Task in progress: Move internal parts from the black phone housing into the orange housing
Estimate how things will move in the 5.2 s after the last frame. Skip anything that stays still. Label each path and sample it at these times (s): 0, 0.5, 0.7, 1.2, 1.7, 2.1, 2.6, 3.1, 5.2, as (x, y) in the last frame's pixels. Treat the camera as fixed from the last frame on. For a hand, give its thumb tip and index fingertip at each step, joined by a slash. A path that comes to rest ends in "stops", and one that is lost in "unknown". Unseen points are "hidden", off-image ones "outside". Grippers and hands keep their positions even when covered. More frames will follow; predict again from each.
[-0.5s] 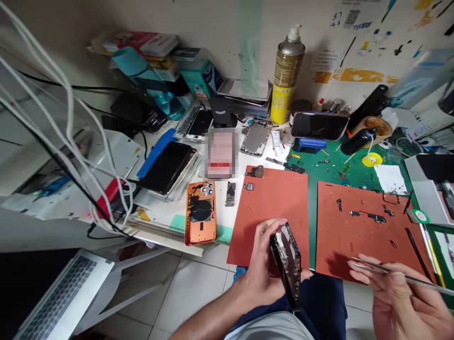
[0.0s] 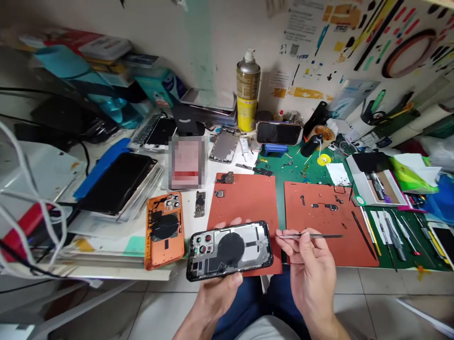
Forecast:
black phone housing: (230, 250) (228, 247) (229, 247) (230, 247) (232, 248) (235, 247) (234, 248) hidden (235, 263)
metal tweezers: (312, 236) (315, 243) (315, 242) (315, 243) (314, 242) (315, 242) (324, 245) (316, 243) (335, 268)
left hand: (237, 270)/(226, 231) (223, 271)/(219, 228) (223, 271)/(219, 227) unknown
right hand: (305, 233)/(299, 235) (305, 237)/(295, 240) (303, 237)/(293, 239) (298, 237)/(293, 240) (299, 238)/(292, 239) (299, 238)/(293, 239) (309, 239)/(301, 241) (302, 236)/(294, 238) (302, 254)/(306, 248)

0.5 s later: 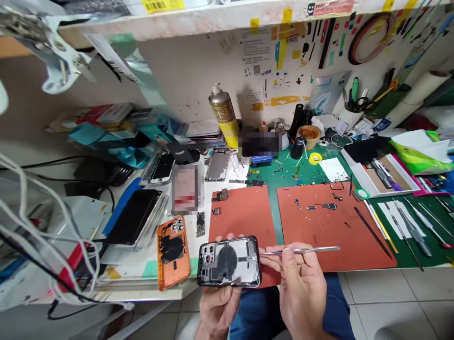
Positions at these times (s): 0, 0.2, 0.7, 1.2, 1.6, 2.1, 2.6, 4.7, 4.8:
black phone housing: (229, 263) (230, 262) (231, 263) (232, 263) (234, 263) (233, 263) hidden (230, 278) (229, 282)
metal tweezers: (301, 250) (302, 249) (303, 250) (303, 249) (305, 249) (308, 252) (305, 250) (323, 275) (322, 277)
right hand: (287, 245)/(284, 249) (286, 246)/(283, 249) (282, 246)/(283, 249) (285, 247)/(284, 248) (285, 248)/(285, 248) (291, 247)/(288, 249) (287, 245)/(285, 247) (291, 263)/(293, 257) (289, 265)/(291, 259)

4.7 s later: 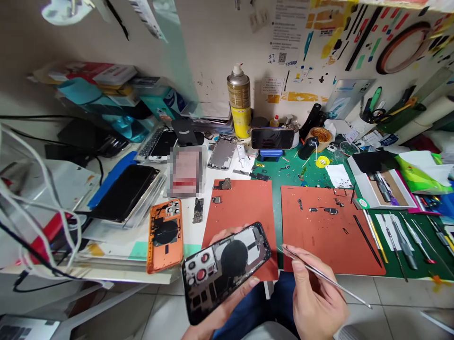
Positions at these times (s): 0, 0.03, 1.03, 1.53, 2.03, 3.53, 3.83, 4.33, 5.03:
black phone housing: (227, 269) (227, 273) (246, 296) (246, 296) (241, 293) (252, 250) (253, 251) (255, 254) (256, 263)
metal tweezers: (326, 277) (325, 279) (292, 280) (292, 287) (294, 307) (321, 283) (299, 265) (298, 271) (300, 287)
left hand: (249, 279)/(222, 234) (249, 279)/(222, 234) (267, 287)/(247, 243) (269, 287)/(250, 243) (266, 291)/(236, 237) (262, 254)/(267, 261) (264, 262)/(272, 266) (265, 263)/(270, 269) (266, 263)/(268, 276)
right hand: (294, 262)/(297, 256) (291, 263)/(295, 257) (271, 262)/(270, 256) (273, 265)/(270, 258) (276, 279)/(267, 272) (322, 280)/(304, 287) (275, 266)/(273, 268) (277, 268)/(277, 286) (275, 278)/(271, 277)

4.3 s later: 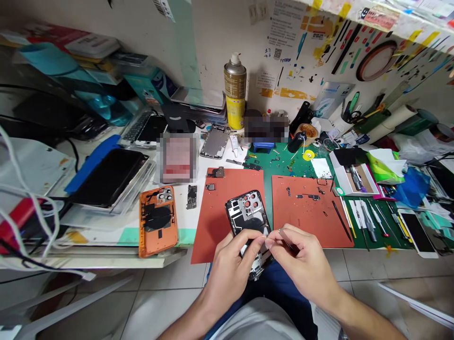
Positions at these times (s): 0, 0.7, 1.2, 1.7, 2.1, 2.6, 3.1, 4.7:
black phone housing: (250, 231) (251, 238) (252, 240) (252, 239) (253, 238) (252, 236) (252, 239) (222, 228)
metal tweezers: (287, 242) (289, 252) (290, 251) (287, 246) (290, 240) (288, 240) (288, 242) hidden
left hand: (259, 238)/(263, 243) (261, 237)/(261, 248) (260, 239)/(261, 246) (259, 238)/(262, 245) (259, 240)/(260, 249) (259, 237)/(260, 248) (258, 237)/(259, 246) (195, 222)/(223, 207)

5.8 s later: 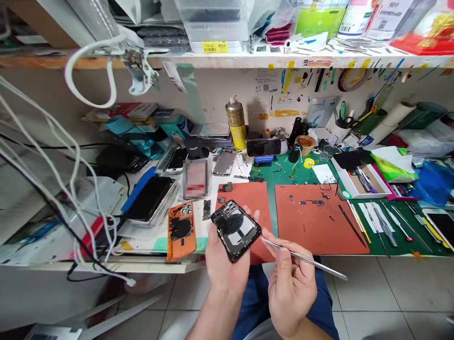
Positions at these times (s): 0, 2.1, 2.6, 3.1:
black phone housing: (236, 230) hidden hidden (219, 249)
metal tweezers: (304, 258) hidden (318, 244) (295, 239)

